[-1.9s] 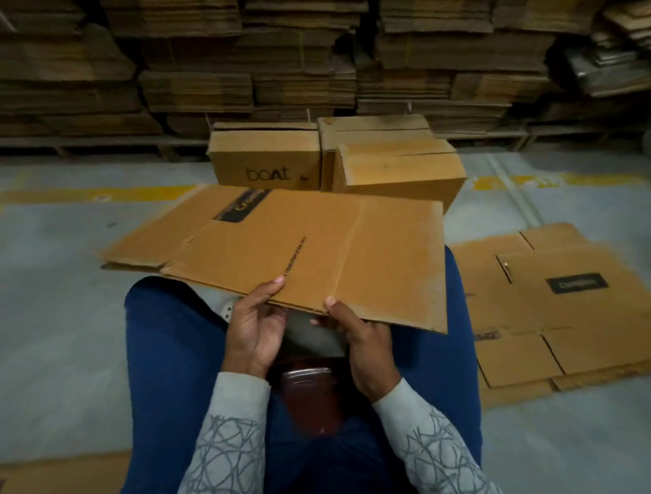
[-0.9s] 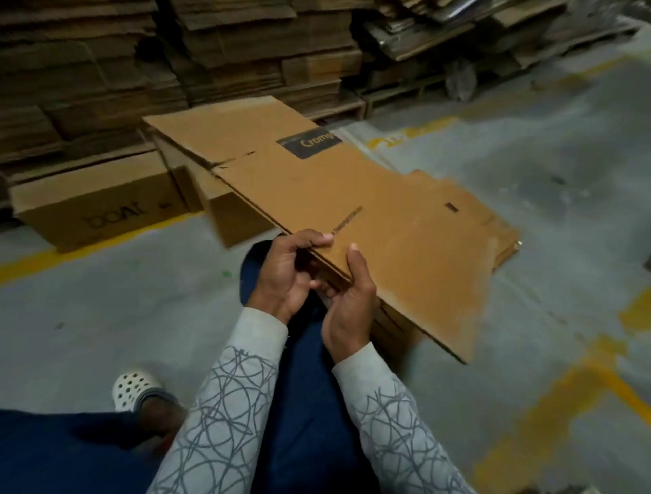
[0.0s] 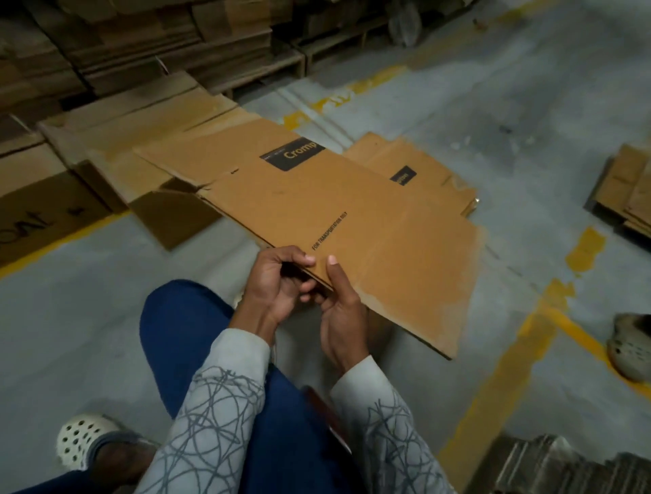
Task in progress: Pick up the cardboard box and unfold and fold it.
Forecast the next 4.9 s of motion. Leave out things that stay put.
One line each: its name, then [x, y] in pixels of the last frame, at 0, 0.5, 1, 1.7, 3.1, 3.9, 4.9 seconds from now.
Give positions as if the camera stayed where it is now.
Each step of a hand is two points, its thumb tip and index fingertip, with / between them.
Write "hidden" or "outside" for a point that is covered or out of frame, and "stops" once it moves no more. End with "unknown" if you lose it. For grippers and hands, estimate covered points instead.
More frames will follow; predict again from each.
flattened Crompton cardboard box: [325, 214] [416, 118] [399, 169] [377, 225] stops
tan cardboard box with white Beardo label: [158, 199] [158, 199] [158, 199] [158, 199] [158, 199] [113, 143] [155, 157]
left hand: [309, 263]/[297, 269] [386, 160]/[376, 166] [354, 223]/[350, 218] [335, 238]/[341, 238] [96, 237]/[115, 231] [119, 214]/[105, 207] [83, 218]/[72, 210]
right hand: [327, 260]/[306, 266] [402, 159]/[385, 181] [365, 221]/[355, 223] [353, 266]/[345, 264] [108, 266]/[104, 245] [123, 211]/[117, 178] [173, 199]/[186, 165]

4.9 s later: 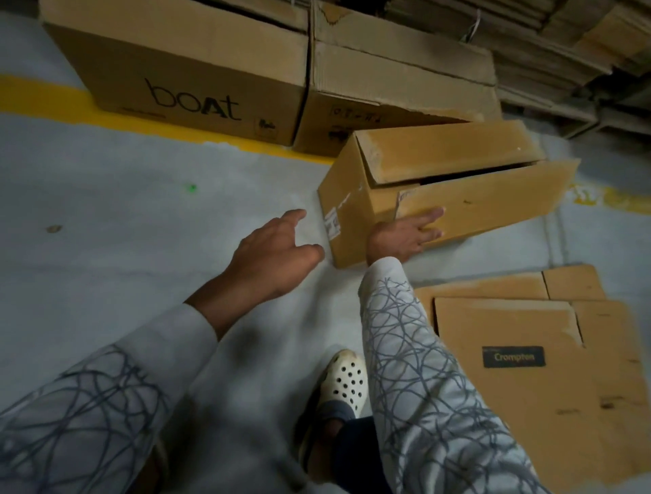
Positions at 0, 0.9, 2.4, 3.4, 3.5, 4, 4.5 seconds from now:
tan cardboard box with white Beardo label: [432, 188] outside outside outside outside outside [239, 491]
left hand: [321, 242]/[306, 201] outside/[174, 478] outside outside outside outside outside
right hand: [388, 231]/[443, 212] outside outside outside outside outside outside

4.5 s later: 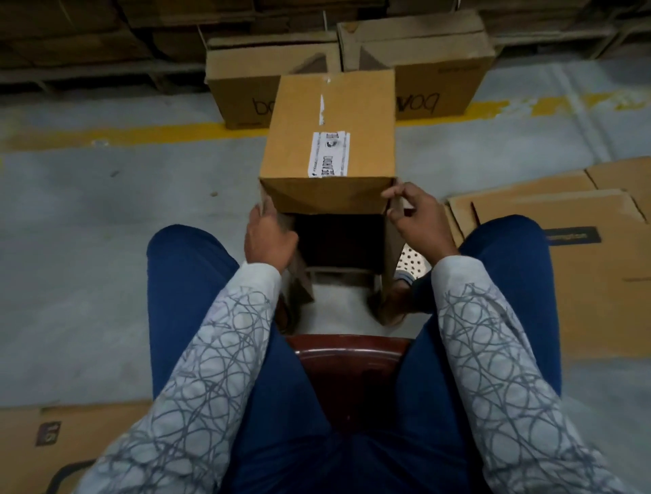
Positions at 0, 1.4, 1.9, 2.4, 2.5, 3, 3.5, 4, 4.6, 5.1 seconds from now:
tan cardboard box with white Beardo label: [331, 181] [324, 192] [323, 183] [335, 180] [334, 180] [351, 179] [382, 175] [367, 185] [389, 177] [417, 183]
left hand: [285, 240]/[267, 201] [312, 217]/[309, 225] [293, 218]/[276, 219] [293, 194]/[265, 190] [295, 193]/[265, 188] [307, 202]/[322, 231] [305, 208]/[271, 185] [301, 249]/[302, 258] [346, 268]/[337, 270] [339, 303]/[325, 303]
right hand: [394, 211]/[384, 196] [369, 230]/[363, 223] [343, 264]/[364, 196] [370, 229]/[366, 194] [364, 231]/[363, 190] [384, 215]/[386, 179] [428, 198]/[433, 174] [433, 185]/[438, 191] [500, 147]/[503, 157] [545, 160]/[537, 170]

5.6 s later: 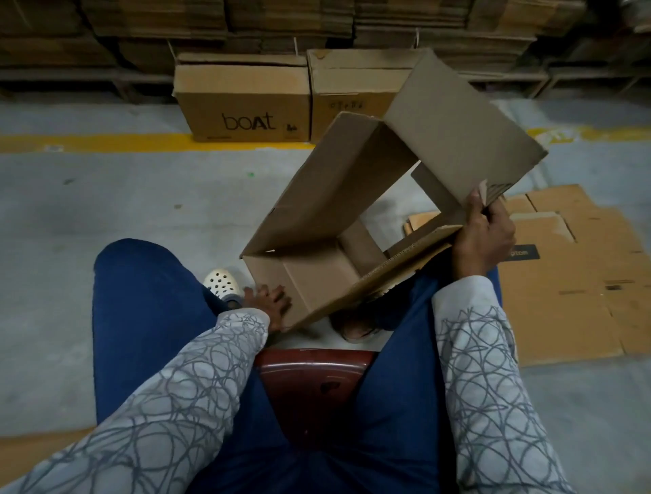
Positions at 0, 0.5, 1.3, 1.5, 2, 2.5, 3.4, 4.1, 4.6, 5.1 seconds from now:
tan cardboard box with white Beardo label: [376, 204] [387, 203] [380, 206] [372, 208] [349, 208] [322, 186] [286, 181] [212, 192] [201, 186] [204, 188]
left hand: [284, 320]/[287, 290] [293, 270]/[287, 266] [335, 229]/[310, 198] [308, 228]/[301, 201] [289, 177]/[285, 191] [304, 171]/[303, 174] [288, 187]/[255, 180] [169, 177]/[167, 160] [144, 170]/[146, 158] [91, 183]/[104, 176]
right hand: [480, 194]/[475, 197] [485, 192]/[474, 213] [461, 197]/[452, 214] [456, 198]/[446, 219] [456, 184]/[460, 180] [346, 204]/[360, 179] [327, 226]/[334, 212] [366, 252]/[377, 271] [366, 262]/[365, 277] [389, 226]/[395, 238]

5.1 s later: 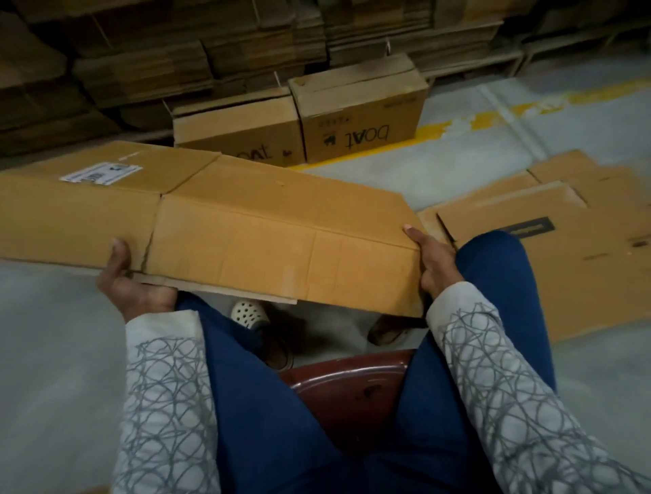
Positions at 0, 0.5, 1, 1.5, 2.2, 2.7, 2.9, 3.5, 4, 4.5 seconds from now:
tan cardboard box with white Beardo label: [219, 224] [416, 53] [638, 289] [603, 274] outside [544, 253] stops
left hand: [128, 239]/[136, 231] [369, 95]/[369, 107] [585, 243]/[568, 260] [554, 227]/[542, 242] [589, 198]/[583, 193] [547, 221]/[551, 229] [551, 221]/[550, 229] [317, 182]/[322, 179] [295, 185]/[291, 176] [279, 157]/[267, 139]
right hand: [399, 225]/[407, 236] [550, 196]/[534, 197] [551, 237]/[540, 239] [569, 259]/[532, 258] outside [554, 255]/[532, 256] [552, 264]/[535, 263] [351, 168]/[349, 173] [292, 169]/[292, 171] [288, 142]/[289, 129]

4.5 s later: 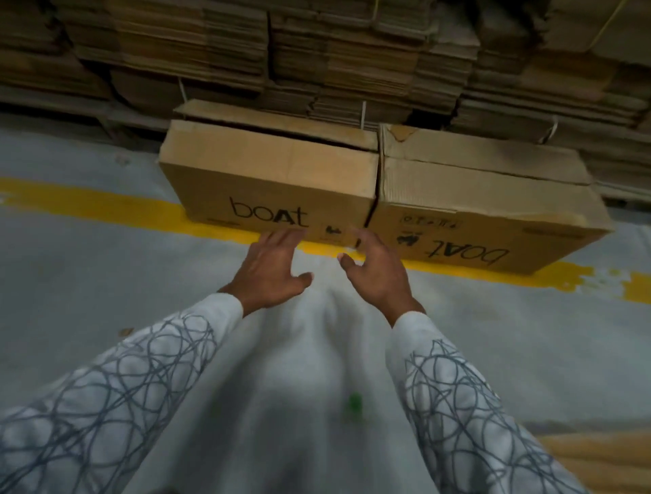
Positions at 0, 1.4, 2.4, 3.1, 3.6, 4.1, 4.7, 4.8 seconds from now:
narrow boAt cardboard box: [273, 175] [254, 175] [233, 202] [319, 461] outside outside outside outside
left hand: [312, 277]/[304, 230] [326, 249]/[295, 221] [249, 234]/[204, 234] outside outside outside outside outside
right hand: [340, 255]/[351, 227] [308, 214]/[350, 199] [279, 236]/[315, 214] outside outside outside outside outside

